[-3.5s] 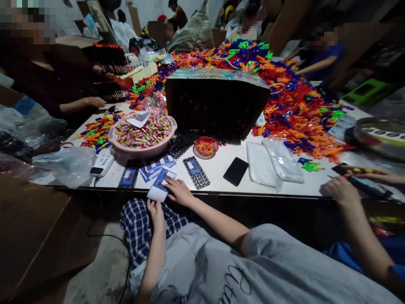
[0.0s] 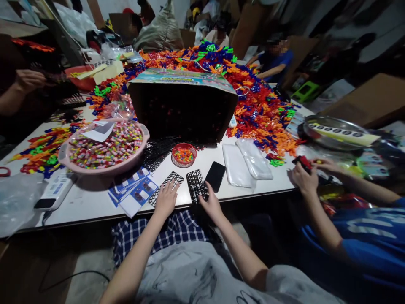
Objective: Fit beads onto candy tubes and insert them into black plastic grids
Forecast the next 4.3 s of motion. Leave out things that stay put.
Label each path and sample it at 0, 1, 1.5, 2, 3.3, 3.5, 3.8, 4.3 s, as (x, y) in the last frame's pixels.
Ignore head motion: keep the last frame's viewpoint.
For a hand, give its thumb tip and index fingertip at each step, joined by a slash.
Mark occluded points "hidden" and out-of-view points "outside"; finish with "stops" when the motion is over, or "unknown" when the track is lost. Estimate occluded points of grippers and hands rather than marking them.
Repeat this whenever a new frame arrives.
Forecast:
black plastic grid: (166, 189) (136, 198) (142, 192) stops
black toy gun with orange tip: hidden hidden (121, 209) (113, 201) (132, 190) (133, 191) (139, 188) (147, 186)
candy tube with green tip: hidden hidden hidden (132, 144) (162, 188) (166, 187) (167, 189) (172, 191)
left hand: (174, 193)/(179, 183) (150, 190)/(157, 185) (122, 198)/(122, 196) (114, 196)/(111, 194) (132, 188)/(131, 186) (134, 186)/(134, 185) (146, 185)/(129, 174) (155, 188)/(141, 176)
right hand: (198, 194)/(201, 181) (171, 140)/(166, 141) (123, 152)/(125, 151) (131, 145)/(128, 144) (166, 182)/(162, 190) (166, 183)/(162, 191) (165, 185)/(163, 191) (170, 186)/(168, 192)

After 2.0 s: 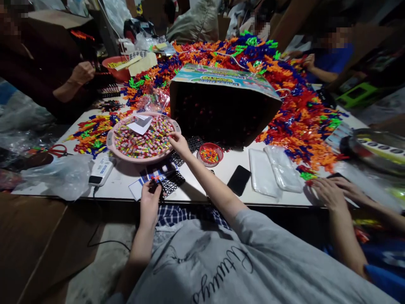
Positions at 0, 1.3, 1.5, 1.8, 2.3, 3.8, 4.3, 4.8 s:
black toy gun with orange tip: (156, 187) (177, 182) (177, 183) (178, 180) (186, 180) (176, 195) (181, 215) (189, 240)
candy tube with green tip: (170, 139) (205, 185) (209, 185) (206, 186) (208, 188) (202, 191) (211, 205) (222, 233)
left hand: (159, 184)/(153, 181) (180, 180)/(174, 178) (180, 179)/(176, 177) (185, 179)/(168, 167) (194, 183)/(180, 170) (194, 188)/(163, 181) (203, 206)/(184, 200) (214, 238)/(191, 218)
right hand: (168, 139)/(165, 138) (211, 180)/(202, 186) (211, 182)/(203, 187) (207, 182)/(201, 187) (208, 184)/(203, 188) (204, 188)/(198, 188) (213, 207)/(204, 198) (223, 243)/(212, 226)

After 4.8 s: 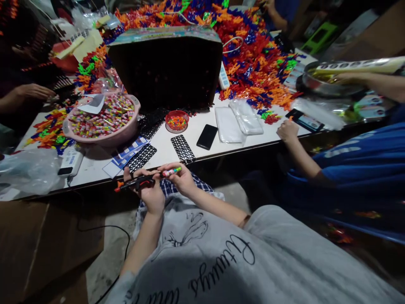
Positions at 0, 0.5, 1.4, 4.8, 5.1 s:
black plastic grid: (183, 149) (183, 149) (180, 154) (177, 165) (177, 165)
black toy gun with orange tip: (137, 182) (135, 165) (175, 130) hidden hidden
candy tube with green tip: (171, 171) (165, 162) hidden hidden hidden
left hand: (158, 173)/(140, 166) (151, 160)/(132, 152) (178, 156)/(177, 147) (153, 200)/(157, 198) (150, 197)/(153, 196)
right hand: (168, 175)/(166, 170) (158, 163)/(158, 162) (173, 136)/(176, 135) (114, 114)/(117, 114) (107, 110)/(108, 114)

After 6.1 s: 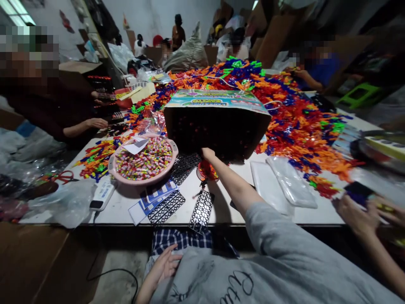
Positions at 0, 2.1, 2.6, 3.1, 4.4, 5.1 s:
black toy gun with orange tip: hidden hidden hidden (161, 215) (173, 213) (173, 215)
candy tube with green tip: hidden hidden hidden hidden (198, 195) (186, 202)

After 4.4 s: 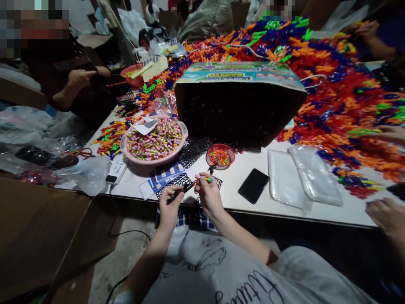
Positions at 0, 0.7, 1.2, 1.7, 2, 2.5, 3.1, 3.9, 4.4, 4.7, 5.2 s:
black toy gun with orange tip: (178, 193) (177, 195) (144, 194) (145, 211) (152, 209) (157, 227) (161, 216) (174, 211) stops
candy tube with green tip: (204, 179) (190, 184) (183, 181) (184, 203) (192, 205) (195, 214) (193, 215) (194, 205) (195, 204) (197, 206) (199, 206)
left hand: (182, 193)/(174, 198) (176, 201)/(173, 197) (154, 192)/(146, 189) (157, 209)/(147, 202) (160, 209)/(152, 202) (173, 227)/(156, 221) (166, 211)/(158, 204) (171, 208)/(171, 206) (172, 208)/(172, 206) (174, 208)/(173, 206) (178, 208)/(175, 206)
right hand: (201, 177)/(200, 175) (183, 183)/(183, 182) (172, 182)/(175, 178) (182, 203)/(179, 198) (190, 205)/(185, 202) (195, 214)/(188, 211) (192, 216)/(188, 213) (192, 205)/(190, 204) (191, 206)/(191, 202) (193, 210)/(192, 205) (194, 210)/(192, 204)

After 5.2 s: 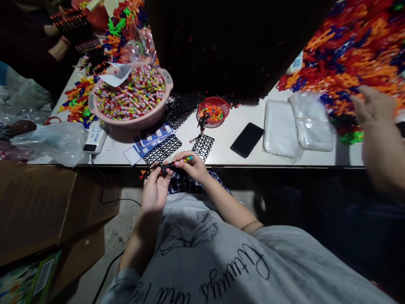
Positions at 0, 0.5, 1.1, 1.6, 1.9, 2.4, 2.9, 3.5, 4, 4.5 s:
black toy gun with orange tip: (157, 171) (154, 160) (152, 160) (196, 149) (200, 130) (195, 135) (199, 124) (198, 129) stops
left hand: (161, 167)/(158, 165) (161, 159)/(152, 152) (173, 166)/(170, 161) (196, 161)/(197, 153) (190, 132)/(188, 126) (195, 136)/(189, 123) (195, 127)/(193, 124) (195, 143)/(188, 127) (188, 137)/(179, 118) unknown
right hand: (177, 165)/(176, 161) (178, 165)/(174, 161) (174, 168)/(169, 167) (194, 156)/(196, 155) (202, 138)/(203, 139) (194, 145)/(190, 143) (198, 137)/(198, 135) (200, 136)/(198, 134) (197, 138)/(196, 136) (197, 138)/(195, 137)

